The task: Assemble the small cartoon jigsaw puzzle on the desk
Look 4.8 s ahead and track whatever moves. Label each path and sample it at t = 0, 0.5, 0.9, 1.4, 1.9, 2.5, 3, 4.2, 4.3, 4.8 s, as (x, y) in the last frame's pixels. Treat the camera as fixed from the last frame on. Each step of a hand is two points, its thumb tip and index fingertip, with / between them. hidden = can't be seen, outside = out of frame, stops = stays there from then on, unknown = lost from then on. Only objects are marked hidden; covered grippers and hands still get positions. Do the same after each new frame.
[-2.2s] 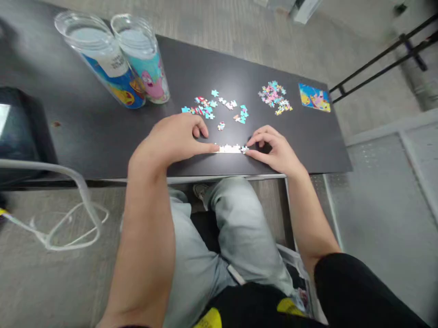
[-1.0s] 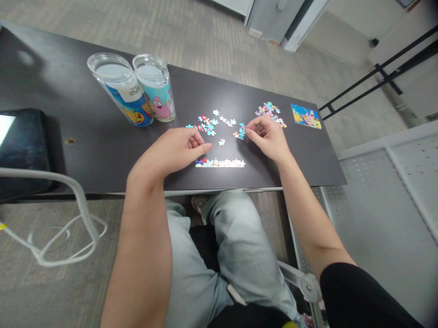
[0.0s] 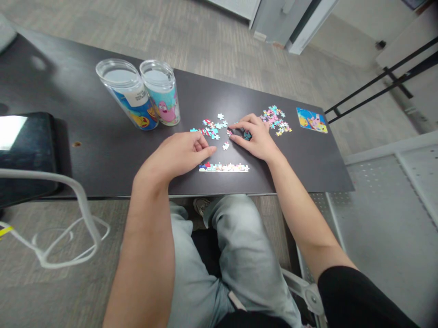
pinkish jigsaw corner piece: (230, 132) (230, 141) (253, 164) (251, 166) (255, 167) stops
left hand: (215, 151)/(204, 156) (214, 152)/(206, 155) (214, 165)/(207, 155) (213, 166)/(206, 155) (213, 166)/(207, 156) (217, 163)/(208, 157) (216, 148)/(217, 146) (195, 122)/(197, 119) (192, 124)/(193, 123) (199, 132)/(197, 131)
right hand: (232, 137)/(228, 131) (229, 144)/(232, 141) (250, 163)/(252, 163) (247, 167)/(249, 166) (254, 161)/(255, 163) (253, 135)/(257, 132) (254, 134)/(257, 133) (249, 135)/(251, 135) (246, 135)/(249, 134) (234, 144)/(239, 143)

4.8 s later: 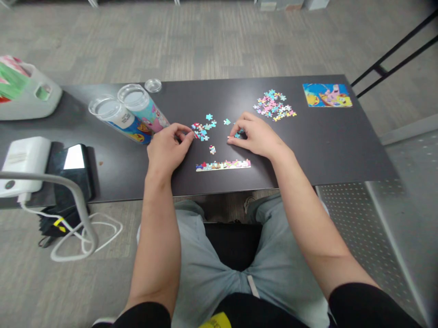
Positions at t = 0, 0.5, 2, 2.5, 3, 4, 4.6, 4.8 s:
orange-pink jigsaw edge piece: (230, 138) (233, 143) (246, 156) stops
white and pink jigsaw piece: (212, 149) (212, 149) (212, 149) (212, 149) (214, 149) (226, 148) stops
left hand: (191, 136)/(190, 135) (190, 135)/(190, 134) (202, 138)/(197, 134) (207, 145)/(201, 139) (214, 152)/(211, 147) (217, 139)/(216, 140) stops
right hand: (229, 142)/(232, 139) (232, 147)/(234, 144) (241, 163)/(248, 155) (243, 162)/(247, 157) (240, 159)/(247, 150) (229, 154)/(224, 148) stops

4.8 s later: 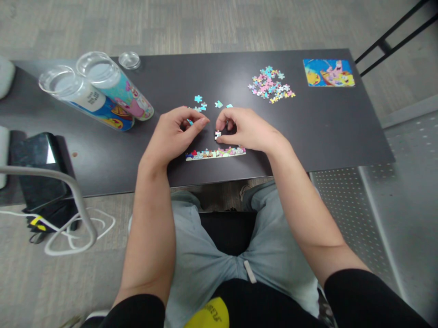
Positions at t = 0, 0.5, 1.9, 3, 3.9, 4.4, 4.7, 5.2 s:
white and pink jigsaw piece: (218, 135) (242, 137) stops
pale pink jigsaw edge piece: hidden hidden hidden hidden (198, 113) (217, 106) (243, 118) (239, 131)
left hand: (207, 122)/(206, 126) (207, 122)/(208, 126) (173, 122)/(176, 119) (196, 119)/(194, 115) (197, 115)/(189, 112) (222, 108)/(203, 113) (198, 93)/(185, 104) (192, 94)/(180, 107)
right hand: (218, 143)/(219, 134) (235, 138)/(242, 131) (229, 128)/(232, 115) (221, 118)/(221, 113) (225, 122)/(224, 113) (220, 121)/(215, 115) (237, 122)/(241, 117) (232, 132)/(242, 128)

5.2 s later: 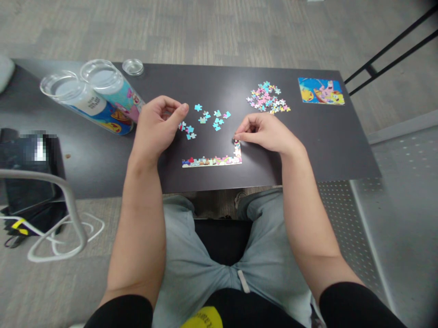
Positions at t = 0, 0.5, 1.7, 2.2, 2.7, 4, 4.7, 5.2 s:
red, white and blue jigsaw piece: hidden hidden (179, 118) (179, 118) (182, 121) (180, 141) (188, 158) (187, 158)
left hand: (193, 104)/(181, 115) (191, 108)/(180, 114) (180, 131)/(182, 127) (176, 129)/(181, 124) (181, 122)/(184, 121) (194, 147)/(176, 139) (191, 168)/(178, 158) (190, 165)/(177, 157)

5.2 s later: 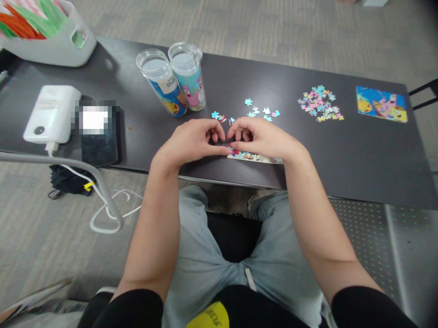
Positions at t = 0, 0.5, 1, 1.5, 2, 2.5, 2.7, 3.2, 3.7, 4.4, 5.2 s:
red and white striped jigsaw piece: hidden (221, 120) (224, 124) (232, 125) (232, 137) (230, 140) (230, 140) (230, 141) (232, 145) (232, 143) (232, 141)
left hand: (230, 154)/(220, 144) (220, 125)/(222, 122) (224, 132)/(224, 124) (237, 134)/(226, 130) (239, 138)/(226, 131) (230, 150)/(225, 138) (229, 150)/(224, 139) (228, 150)/(224, 140) (231, 151)/(225, 138) (231, 152)/(224, 138) (233, 148)/(225, 138)
right hand: (230, 151)/(230, 143) (262, 129)/(267, 125) (253, 135)/(259, 130) (231, 134)/(236, 127) (231, 140)/(237, 135) (232, 144)/(236, 139) (233, 144)/(236, 139) (232, 146)/(234, 141) (230, 139)/(233, 135) (229, 142)/(235, 139) (231, 127)/(230, 123)

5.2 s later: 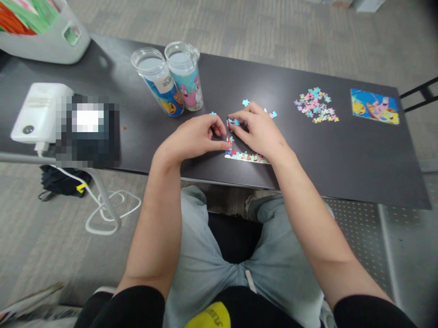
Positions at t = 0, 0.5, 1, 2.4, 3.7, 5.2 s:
red and turquoise jigsaw piece: (229, 122) (230, 121) (230, 127) (229, 133) stops
turquoise jigsaw piece: hidden hidden hidden (212, 115) (225, 122) (227, 115)
turquoise and pink jigsaw piece: (273, 115) (273, 115) (273, 115) (273, 115) hidden (280, 122)
left hand: (230, 148)/(222, 139) (227, 128)/(226, 122) (225, 128)/(226, 125) (211, 123)/(208, 115) (222, 122)/(221, 118) (222, 113)/(224, 111)
right hand: (229, 128)/(228, 124) (233, 128)/(235, 125) (243, 122)/(239, 121) (274, 113)/(275, 115) (256, 131)/(249, 126) (282, 121)/(282, 115)

